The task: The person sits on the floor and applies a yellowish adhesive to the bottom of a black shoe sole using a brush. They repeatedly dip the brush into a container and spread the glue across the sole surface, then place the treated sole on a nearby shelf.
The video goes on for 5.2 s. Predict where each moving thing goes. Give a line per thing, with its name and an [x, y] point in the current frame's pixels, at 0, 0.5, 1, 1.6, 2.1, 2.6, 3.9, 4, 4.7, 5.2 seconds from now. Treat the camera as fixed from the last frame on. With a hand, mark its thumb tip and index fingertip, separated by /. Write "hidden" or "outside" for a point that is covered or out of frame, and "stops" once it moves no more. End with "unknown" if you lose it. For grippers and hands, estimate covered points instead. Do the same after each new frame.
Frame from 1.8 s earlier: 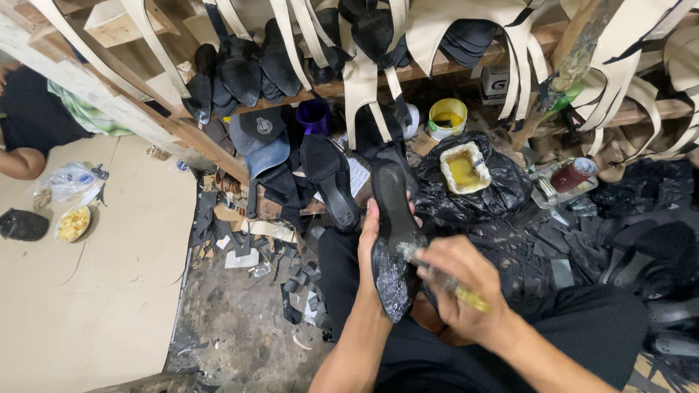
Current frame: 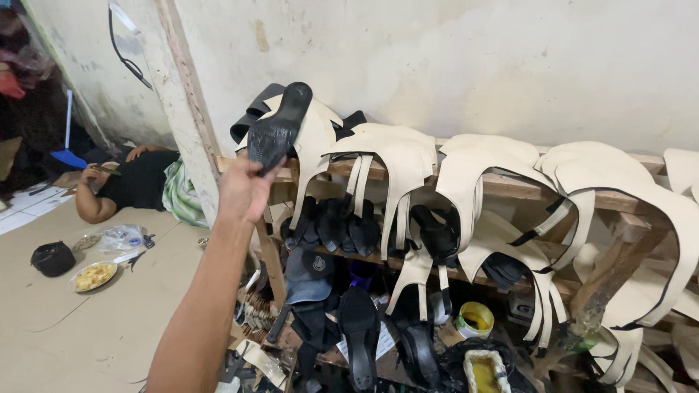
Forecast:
black shoe sole: [280, 127] [286, 111] [286, 119] [286, 131] stops
black shoe sole: [415, 341] [415, 341] [415, 341] [415, 341] [415, 341] [415, 341] [415, 341] [415, 341] [423, 330] [422, 325]
left hand: [258, 162]/[265, 139] [277, 119]/[278, 109] [273, 120]/[275, 112] [398, 359]/[406, 342] outside outside [368, 367]/[361, 343] outside/[369, 368] [434, 376]/[419, 344] [437, 365]/[421, 329]

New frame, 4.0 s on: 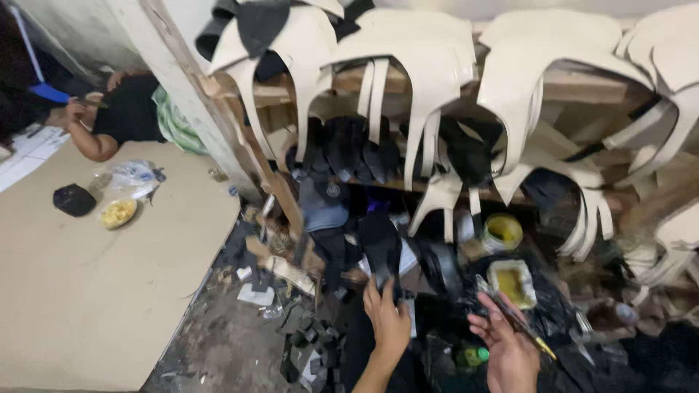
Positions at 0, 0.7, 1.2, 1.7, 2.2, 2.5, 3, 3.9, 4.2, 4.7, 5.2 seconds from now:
black shoe sole: [439, 264] [443, 248] [443, 243] [444, 255] [449, 356] [495, 361] [472, 339] [437, 349] [457, 341] [495, 318] [505, 319]
glue brush with yellow-tipped handle: [516, 317] [555, 361] [571, 370] outside [570, 355] [570, 343] [568, 305] [548, 291] [550, 297] [576, 345] [558, 357]
left hand: [399, 308]/[391, 283] [457, 287]/[441, 258] [460, 278]/[444, 245] [435, 303]/[440, 283] [414, 354]/[445, 337] [454, 351]/[485, 344] [439, 333]/[464, 331] [412, 342]/[425, 337] [429, 335]/[445, 326] [465, 306]/[490, 285] [472, 305]/[494, 282]
right hand: [495, 305]/[499, 290] [538, 352]/[541, 332] [552, 364]/[555, 342] [569, 382]/[576, 360] [549, 344]/[553, 326] [551, 342]/[567, 318] [545, 297]/[545, 287] [525, 300]/[541, 308] [533, 309]/[551, 316] [537, 335]/[539, 319] [526, 345]/[535, 329]

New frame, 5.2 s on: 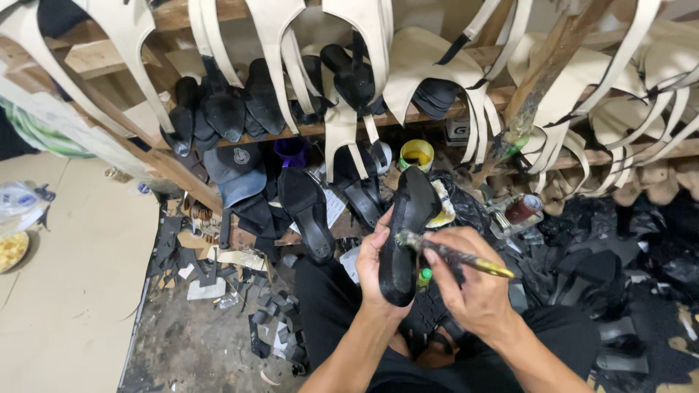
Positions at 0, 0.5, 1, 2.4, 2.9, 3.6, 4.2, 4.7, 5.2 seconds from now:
black shoe sole: [406, 236] [412, 237] [410, 234] [415, 236] [434, 249] [442, 245] [439, 253] [419, 245] [401, 250]
glue brush with yellow-tipped handle: [454, 254] [465, 237] [458, 252] [459, 278] [455, 291] [465, 277] [461, 275] [497, 213] [562, 240]
left hand: [383, 231]/[400, 204] [386, 225]/[411, 203] [387, 226]/[409, 202] [392, 225]/[417, 202] [406, 231]/[428, 237] [419, 229]/[444, 230] [416, 228]/[440, 236] [359, 205]/[412, 206] [367, 226]/[420, 203]
right hand: [429, 253]/[431, 236] [439, 240]/[433, 228] [430, 264]/[423, 252] [427, 288]/[419, 271] [428, 295]/[418, 279] [442, 280]/[426, 264] [451, 284]/[435, 272] [489, 222]/[472, 221] [511, 244]/[497, 225]

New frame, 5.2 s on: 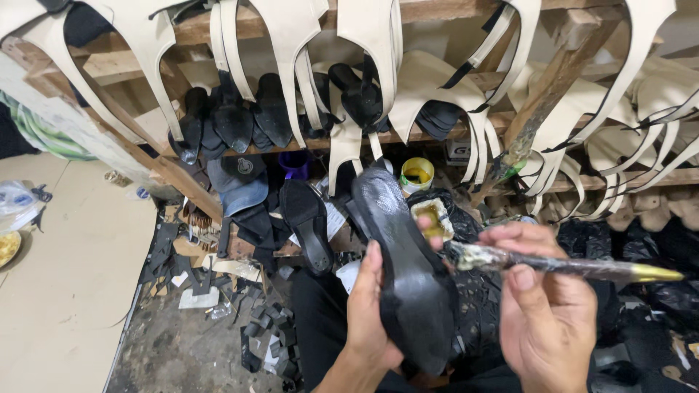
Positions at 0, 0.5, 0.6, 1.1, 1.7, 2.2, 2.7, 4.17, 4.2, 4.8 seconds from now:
black shoe sole: [404, 267] [434, 288] [436, 288] [438, 290] [419, 284] [408, 292] [413, 291] [403, 289] [405, 288] [421, 289]
glue brush with yellow-tipped handle: [562, 265] [526, 244] [528, 243] [515, 266] [480, 286] [468, 256] [467, 265] [538, 198] [536, 207] [508, 241]
left hand: [372, 242]/[424, 223] [418, 280]/[427, 241] [420, 280]/[429, 241] [420, 277]/[423, 243] [398, 266]/[410, 237] [383, 265]/[404, 240] [388, 265]/[408, 241] [385, 273]/[398, 242] [387, 273]/[401, 243] [404, 284]/[414, 246]
right hand: [514, 267]/[500, 247] [467, 228]/[477, 210] [466, 228]/[478, 211] [457, 242]/[468, 223] [439, 270]/[444, 252] [439, 243]/[439, 226] [436, 248]/[433, 231] [499, 216]/[493, 209] [492, 223]/[487, 214] [464, 232]/[469, 216]

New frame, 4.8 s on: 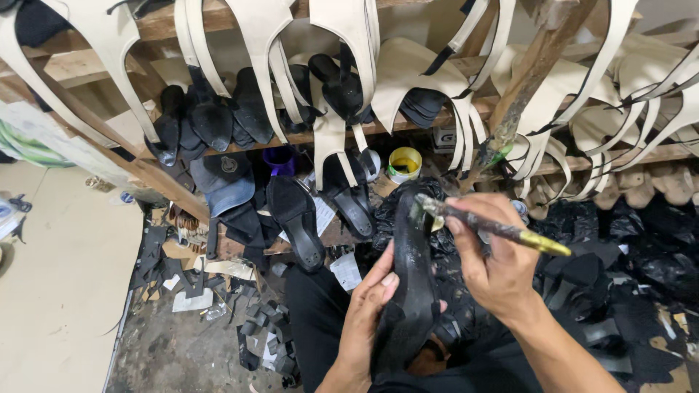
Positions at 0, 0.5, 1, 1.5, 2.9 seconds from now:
black shoe sole: [410, 279] [408, 275] [397, 265] [402, 261] [386, 245]
glue brush with yellow-tipped handle: [494, 226] [479, 231] [478, 254] [482, 235] [447, 310]
left hand: [392, 275]/[402, 236] [390, 271]/[398, 234] [377, 261]/[388, 225] [380, 258]/[388, 221] [364, 233]/[369, 203]
right hand: [450, 219]/[453, 203] [440, 235]/[436, 220] [439, 265]/[432, 249] [443, 249]/[441, 236] [422, 292]/[414, 278]

